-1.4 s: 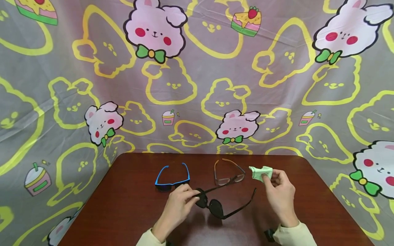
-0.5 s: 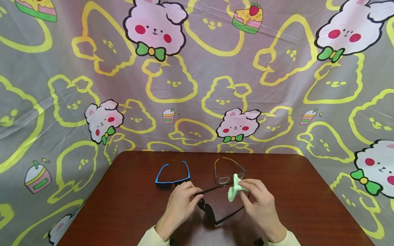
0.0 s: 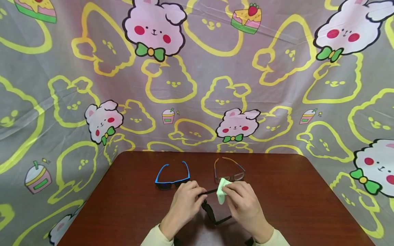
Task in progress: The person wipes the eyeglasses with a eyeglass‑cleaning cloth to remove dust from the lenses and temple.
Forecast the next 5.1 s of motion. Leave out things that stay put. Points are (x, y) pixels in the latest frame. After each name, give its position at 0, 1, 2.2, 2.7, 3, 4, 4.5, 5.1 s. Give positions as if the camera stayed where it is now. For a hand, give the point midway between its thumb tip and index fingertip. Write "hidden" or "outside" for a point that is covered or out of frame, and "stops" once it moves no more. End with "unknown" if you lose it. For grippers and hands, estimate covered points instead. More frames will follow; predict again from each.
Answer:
black sunglasses: (207, 209) (206, 212) (204, 215) (203, 217) (203, 219) (199, 220) (191, 212) (176, 201)
light green cleaning cloth: (222, 190) (214, 197) (222, 194) (226, 193) (229, 194) (233, 195) (238, 192) (244, 195)
left hand: (206, 196) (209, 197) (207, 199) (204, 198) (203, 199) (199, 198) (187, 192) (166, 183)
right hand: (225, 191) (214, 195) (223, 194) (227, 193) (231, 193) (235, 193) (241, 191) (246, 193)

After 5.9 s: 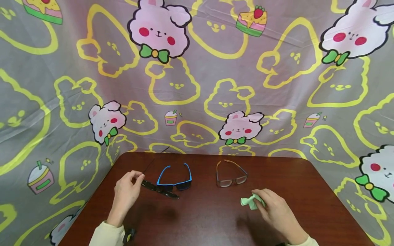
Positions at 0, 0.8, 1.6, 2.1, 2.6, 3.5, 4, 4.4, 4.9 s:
black sunglasses: (159, 189) (135, 181) (134, 187) stops
left hand: (142, 176) (114, 175) (114, 182) (113, 184) (126, 177) (157, 186) (158, 185) (159, 184) (162, 186)
right hand: (253, 196) (254, 206) (258, 204) (257, 207) (256, 205) (257, 205) (255, 205) (256, 205) (253, 203)

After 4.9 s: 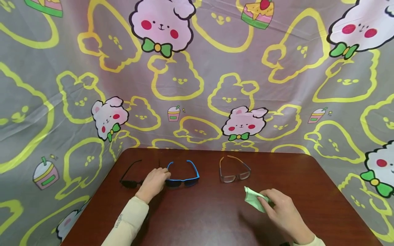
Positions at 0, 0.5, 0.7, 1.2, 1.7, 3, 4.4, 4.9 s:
blue-framed sunglasses: (182, 180) (191, 175) (194, 175) (205, 175) (218, 181) (221, 179) (224, 179) (226, 180)
light green cleaning cloth: (254, 198) (253, 196) (252, 194) (252, 188) (250, 181) (241, 174) (233, 179) (237, 174)
left hand: (166, 181) (175, 177) (177, 176) (185, 178) (196, 184) (199, 184) (204, 183) (205, 184)
right hand: (257, 199) (256, 195) (256, 193) (256, 187) (254, 179) (241, 182) (238, 186) (242, 181)

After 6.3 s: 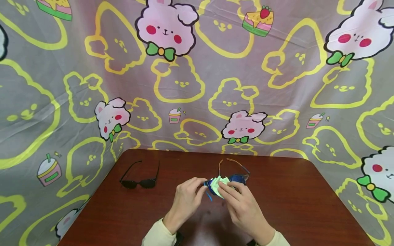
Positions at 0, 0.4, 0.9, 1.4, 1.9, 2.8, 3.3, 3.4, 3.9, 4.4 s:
blue-framed sunglasses: (227, 182) (226, 181) (228, 181) (225, 182) (226, 182) (225, 185) (224, 187) (225, 187) (225, 186) (221, 189)
light green cleaning cloth: (219, 184) (223, 183) (218, 180) (218, 185) (232, 179) (248, 186) (249, 187) (249, 187) (249, 186) (246, 187)
left hand: (207, 185) (208, 184) (210, 185) (207, 183) (205, 183) (202, 186) (202, 185) (202, 185) (202, 184) (199, 182)
right hand: (222, 194) (224, 191) (219, 189) (220, 194) (235, 186) (249, 181) (249, 181) (249, 181) (251, 182) (247, 184)

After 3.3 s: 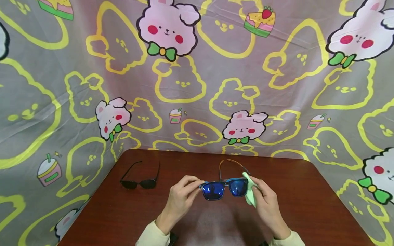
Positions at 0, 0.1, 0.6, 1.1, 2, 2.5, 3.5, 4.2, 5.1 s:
light green cleaning cloth: (250, 189) (250, 188) (250, 187) (247, 188) (247, 185) (248, 183) (237, 185) (240, 184) (241, 182)
left hand: (203, 186) (203, 186) (203, 185) (200, 183) (201, 186) (206, 189) (209, 190) (210, 189) (212, 191)
right hand: (250, 182) (250, 182) (253, 183) (249, 186) (248, 186) (245, 185) (238, 192) (240, 191) (241, 188)

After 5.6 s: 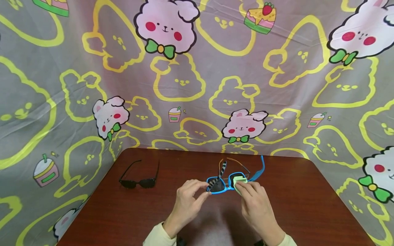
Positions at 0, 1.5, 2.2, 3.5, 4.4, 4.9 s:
blue-framed sunglasses: (227, 182) (229, 180) (231, 182) (235, 185) (232, 184) (229, 183)
light green cleaning cloth: (240, 182) (233, 186) (223, 190) (224, 186) (222, 188) (221, 192)
left hand: (211, 190) (212, 189) (214, 192) (220, 196) (218, 195) (214, 191)
right hand: (239, 189) (234, 192) (223, 197) (226, 194) (223, 194) (223, 198)

